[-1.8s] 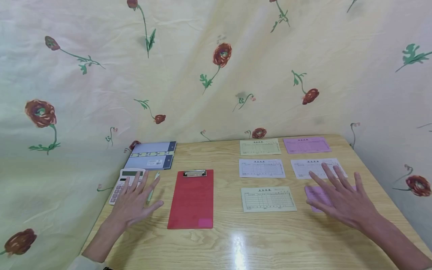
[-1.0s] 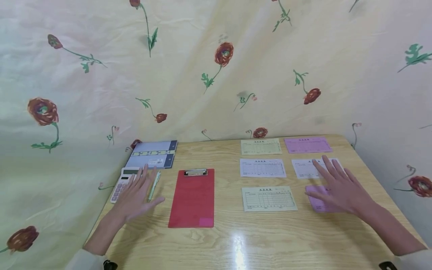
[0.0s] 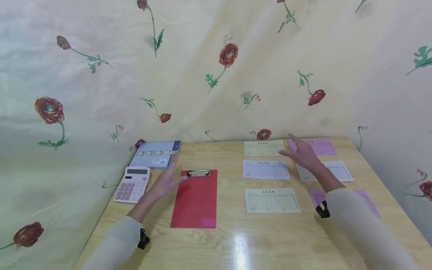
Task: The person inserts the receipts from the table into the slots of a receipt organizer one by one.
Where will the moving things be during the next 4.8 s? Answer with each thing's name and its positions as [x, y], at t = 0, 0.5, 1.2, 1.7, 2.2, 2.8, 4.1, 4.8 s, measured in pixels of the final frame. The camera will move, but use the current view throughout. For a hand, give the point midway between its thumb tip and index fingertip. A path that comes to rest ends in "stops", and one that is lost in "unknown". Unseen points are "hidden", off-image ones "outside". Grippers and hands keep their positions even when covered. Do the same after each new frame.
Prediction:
pale yellow receipt: [263, 149] [263, 149] [263, 149] [263, 148] [263, 147] [260, 145] [237, 162] [217, 187]
left hand: [189, 163] [197, 167] [202, 173] stops
right hand: [291, 142] [288, 141] [285, 144] [286, 145] [286, 145] [285, 137] [260, 151] [239, 172]

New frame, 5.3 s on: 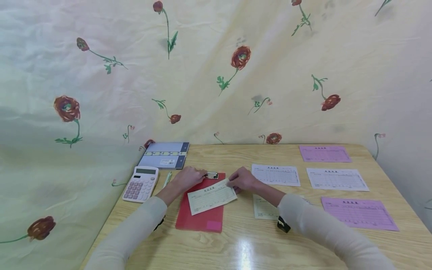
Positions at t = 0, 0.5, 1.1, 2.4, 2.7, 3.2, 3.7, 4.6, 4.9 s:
pale yellow receipt: [212, 197] [207, 193] [206, 192] [204, 186] [204, 185] stops

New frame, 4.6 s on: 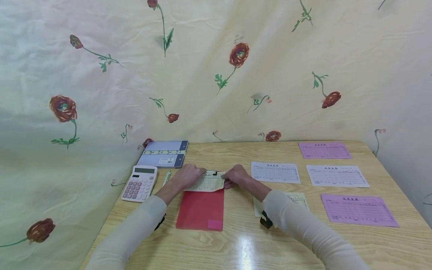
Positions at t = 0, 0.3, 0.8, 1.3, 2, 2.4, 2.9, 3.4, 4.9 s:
right hand: [229, 178] [229, 178] [229, 178] [231, 174] [244, 155] [263, 149] [287, 149] [300, 160] [300, 168]

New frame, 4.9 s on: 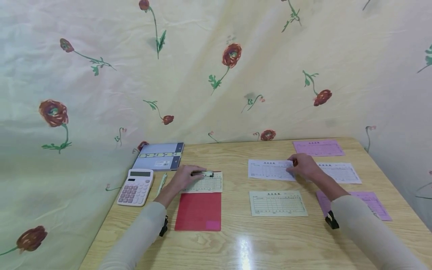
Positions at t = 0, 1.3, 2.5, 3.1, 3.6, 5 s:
white receipt: [271, 170] [252, 171] [216, 206] [209, 197] [206, 194] [201, 188]
right hand: [295, 166] [272, 158] [232, 181] [228, 179] [225, 177] [225, 176]

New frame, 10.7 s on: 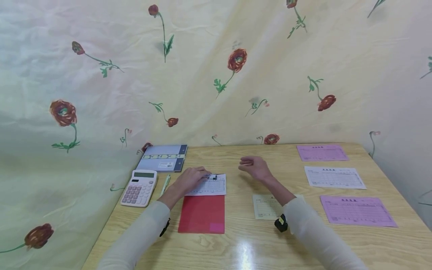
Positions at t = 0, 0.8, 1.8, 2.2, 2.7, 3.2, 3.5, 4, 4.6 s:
pale yellow receipt: [271, 208] [271, 208] [271, 208] [271, 208] [284, 207] [282, 206] [281, 206] [278, 203] [262, 195]
right hand: [247, 163] [277, 169] [303, 196] [303, 198] [303, 199] [303, 200] [303, 200] [303, 194] [287, 183]

